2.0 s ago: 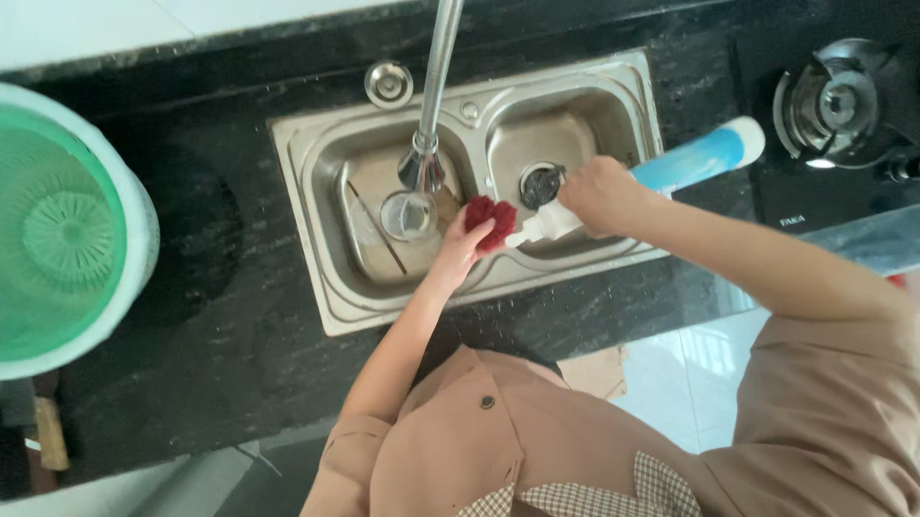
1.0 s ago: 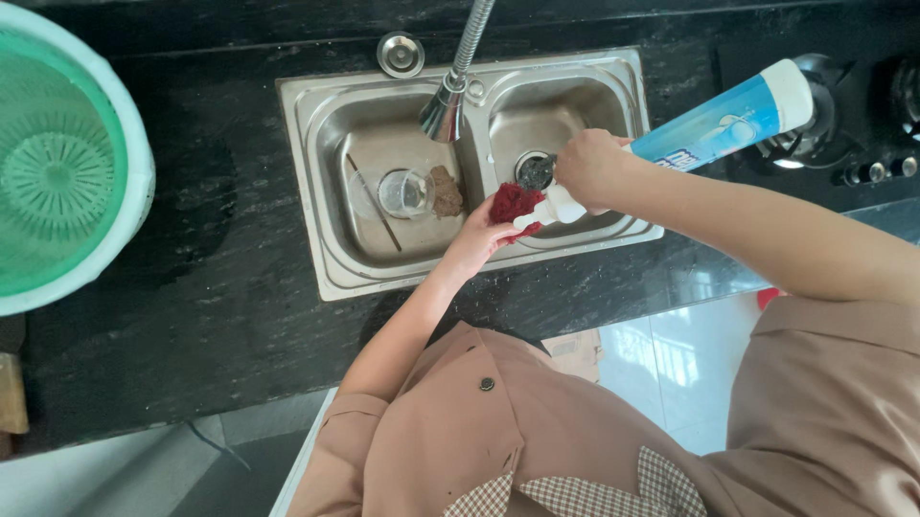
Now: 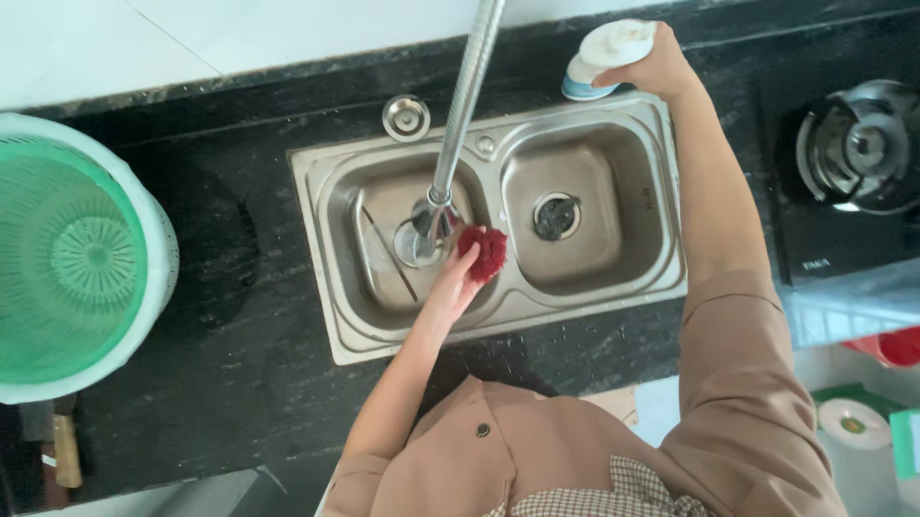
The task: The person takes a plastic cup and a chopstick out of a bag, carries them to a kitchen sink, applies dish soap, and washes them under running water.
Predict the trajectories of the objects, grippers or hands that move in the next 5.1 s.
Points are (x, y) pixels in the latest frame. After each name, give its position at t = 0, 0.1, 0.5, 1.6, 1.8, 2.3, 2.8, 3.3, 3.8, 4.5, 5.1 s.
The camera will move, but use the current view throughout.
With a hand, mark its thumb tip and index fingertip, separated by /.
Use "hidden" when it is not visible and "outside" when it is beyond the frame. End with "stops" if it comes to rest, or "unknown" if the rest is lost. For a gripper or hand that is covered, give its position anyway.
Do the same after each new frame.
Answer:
white dish soap bottle with blue label: (604, 60) (603, 53) (583, 67) stops
red scrubbing sponge: (483, 251) (481, 254) (481, 230) (418, 256) (419, 255) (421, 254) (458, 260) (439, 273) (429, 257) (439, 266) (447, 247)
clear plastic cup: (414, 243) (414, 243) (414, 243) (414, 243) (414, 243) (414, 243) (413, 244) (417, 258) (413, 249) (438, 250) (430, 245)
left hand: (476, 247)/(483, 230) (470, 245)/(480, 230) (463, 223)/(478, 210) (415, 236)/(429, 229) (434, 238)/(447, 228) (409, 224)/(427, 224) (407, 234)/(402, 245) (432, 265)/(387, 227) (403, 231)/(420, 230) (418, 241)/(417, 223) (407, 236)/(414, 216)
right hand: (597, 85)/(604, 48) (597, 78)/(603, 40) (610, 108)/(619, 98) (417, 268)/(416, 261) (433, 240)/(433, 237) (427, 257)/(423, 251) (454, 245)/(452, 246) (437, 244)/(420, 244) (429, 257)/(422, 243) (442, 273)/(425, 247) (428, 252)/(418, 240)

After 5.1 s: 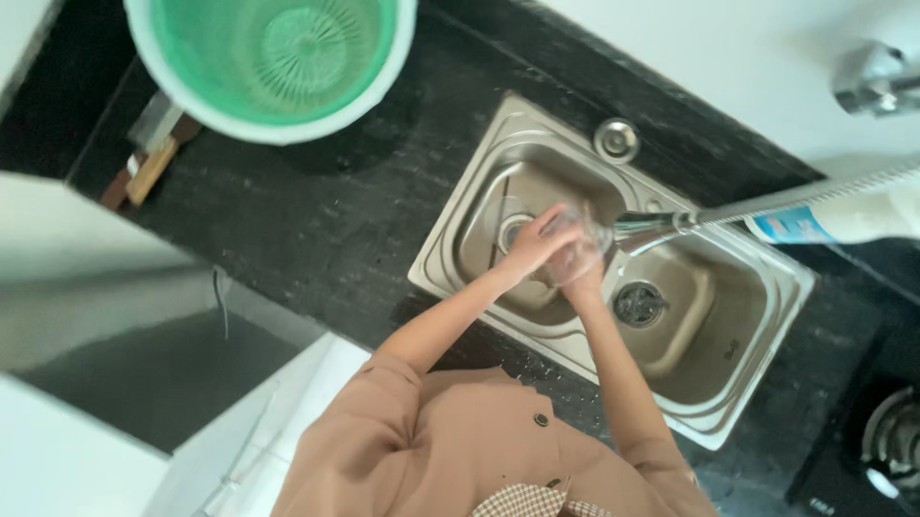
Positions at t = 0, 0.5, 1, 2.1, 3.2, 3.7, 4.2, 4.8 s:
red scrubbing sponge: (574, 258) (583, 255) (555, 251) (526, 242) (555, 248) (554, 254) (540, 275) (570, 235)
clear plastic cup: (575, 247) (573, 238) (566, 232) (554, 216) (561, 223) (558, 238) (558, 242) (569, 235)
left hand: (564, 226)/(571, 215) (572, 224)/(574, 203) (556, 214)/(567, 213) (529, 193)/(537, 196) (559, 233)/(554, 194) (556, 221)/(553, 216) (551, 216)/(551, 205) (566, 231)/(562, 198)
right hand: (553, 249)/(556, 235) (553, 251)/(549, 236) (551, 252)/(558, 230) (536, 244)/(533, 219) (540, 264)/(542, 227) (534, 268)/(540, 231) (541, 256)/(546, 232) (552, 247)/(551, 227)

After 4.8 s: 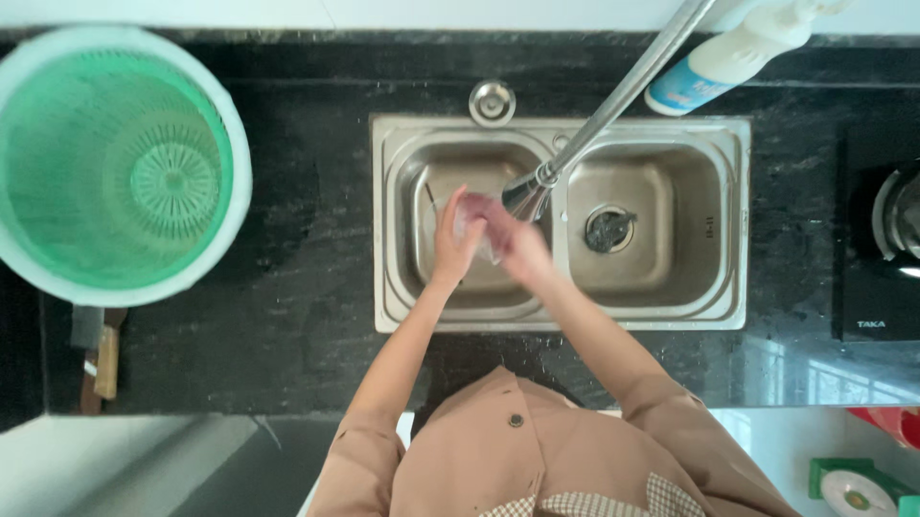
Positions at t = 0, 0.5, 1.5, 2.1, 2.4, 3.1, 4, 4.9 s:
red scrubbing sponge: (489, 218) (496, 219) (473, 252) (469, 239) (469, 250) (510, 242) hidden hidden
clear plastic cup: (480, 224) (478, 237) (476, 243) (467, 231) (471, 228) (460, 234) (478, 226) (479, 234)
left hand: (483, 217)/(464, 188) (440, 215)/(473, 217) (449, 213)/(475, 214) (449, 212)/(466, 210) (445, 205)/(467, 212) (426, 222)/(438, 226) (445, 217)/(456, 223) (435, 211)/(457, 217)
right hand: (479, 238)/(469, 220) (498, 240)/(494, 225) (483, 262)/(472, 249) (473, 240)/(465, 219) (463, 265)/(465, 236) (527, 222)/(514, 223) (486, 206)/(485, 196) (510, 199)/(490, 199)

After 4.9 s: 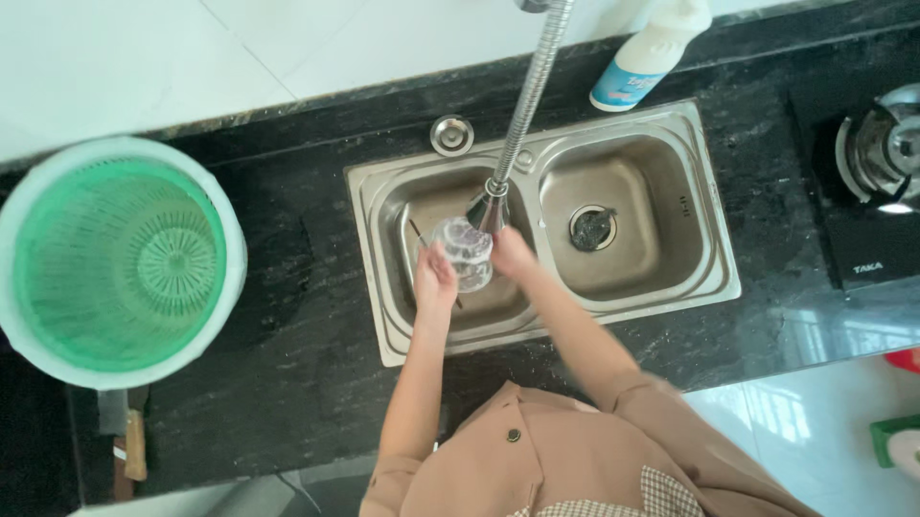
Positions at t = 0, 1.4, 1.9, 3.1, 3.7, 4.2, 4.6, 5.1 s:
red scrubbing sponge: hidden (486, 236) (478, 235) (469, 250) (475, 246) (457, 259) (448, 262) (448, 271)
left hand: (418, 238)/(440, 239) (445, 245)/(445, 247) (450, 245)/(456, 239) (477, 278)/(456, 237) (413, 236)/(457, 231) (440, 240)/(452, 232) (429, 242)/(437, 227) (427, 241)/(444, 227)
right hand: (485, 214)/(467, 217) (486, 190)/(471, 184) (474, 218)/(468, 210) (468, 239)/(466, 237) (481, 271)/(465, 242) (456, 275)/(445, 261) (450, 273)/(442, 260) (462, 285)/(445, 274)

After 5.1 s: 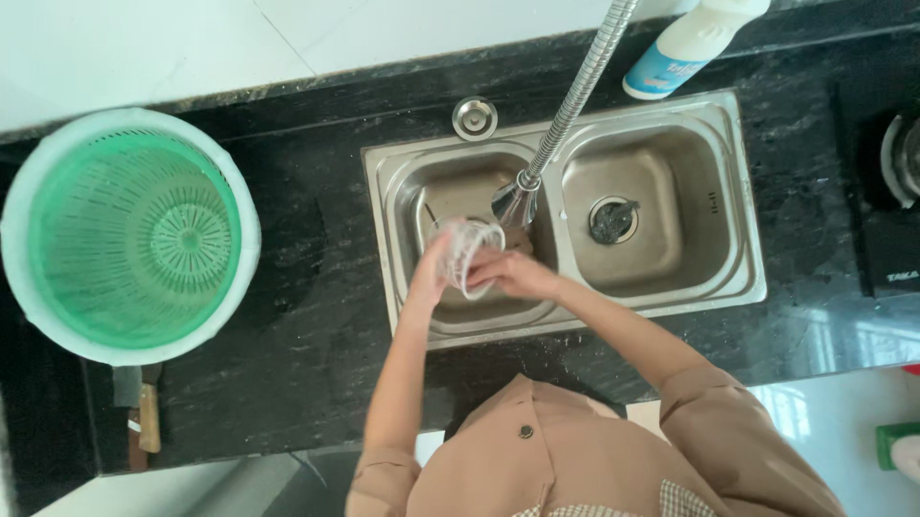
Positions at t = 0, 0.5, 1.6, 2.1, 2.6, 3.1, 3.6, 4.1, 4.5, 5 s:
red scrubbing sponge: (466, 264) (473, 245) (468, 241) (461, 216) (478, 257) (473, 249) (468, 242) (463, 234) (467, 226) (473, 215)
clear plastic cup: (469, 256) (464, 244) (466, 253) (461, 227) (464, 232) (496, 192) (489, 196) stops
clear plastic lid: hidden hidden hidden hidden hidden (441, 243) (466, 255) (449, 229) (468, 244) (464, 240)
left hand: (445, 233)/(463, 218) (455, 242)/(439, 215) (451, 241)/(463, 245) (433, 222)/(453, 216) (438, 236)/(456, 240) (452, 255)/(423, 249) (453, 247)/(463, 234) (423, 230)/(451, 210) (427, 233)/(448, 207) (419, 228)/(446, 199)
right hand: (479, 279)/(463, 267) (472, 261)/(461, 238) (462, 242)/(461, 232) (455, 232)/(449, 216) (491, 240)/(487, 240) (503, 223)/(486, 215) (472, 241)/(470, 228) (465, 245)/(466, 215) (479, 216)/(479, 205) (479, 225)/(478, 208)

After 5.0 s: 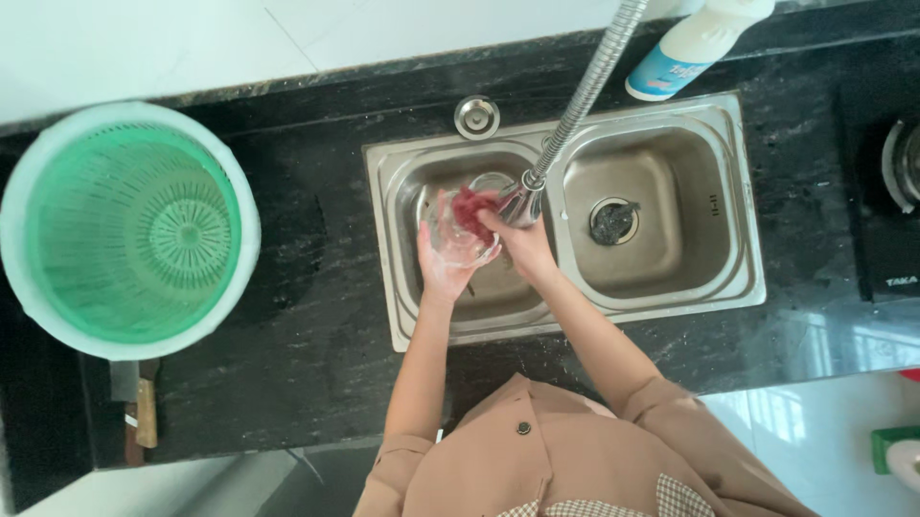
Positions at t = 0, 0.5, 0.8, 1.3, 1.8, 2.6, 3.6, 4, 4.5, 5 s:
red scrubbing sponge: (473, 211) (464, 226) (464, 227) (480, 214) (522, 238) (478, 207) (513, 210) (516, 230) (494, 222) (498, 236)
clear plastic lid: (463, 236) (467, 244) (468, 218) (473, 204) (478, 233) (471, 215) (491, 195) stops
dark chopstick: (438, 230) (438, 230) (438, 230) (438, 230) (438, 230) (438, 230) (438, 230) (433, 235) (489, 256) (506, 255)
left hand: (418, 223)/(445, 195) (435, 223)/(479, 207) (419, 221)/(461, 192) (446, 212)/(469, 190) (463, 228)/(464, 204) (447, 217)/(454, 194) (464, 257)/(458, 245) (454, 264)/(450, 254) (480, 290)/(479, 293) (490, 285)/(487, 287)
right hand: (479, 221)/(478, 204) (466, 240)/(458, 222) (469, 254)/(457, 239) (470, 246)/(476, 215) (527, 202)/(513, 212) (466, 236)/(467, 211) (516, 204)/(515, 200) (523, 233)/(526, 220) (494, 210)/(494, 209) (502, 215)/(506, 214)

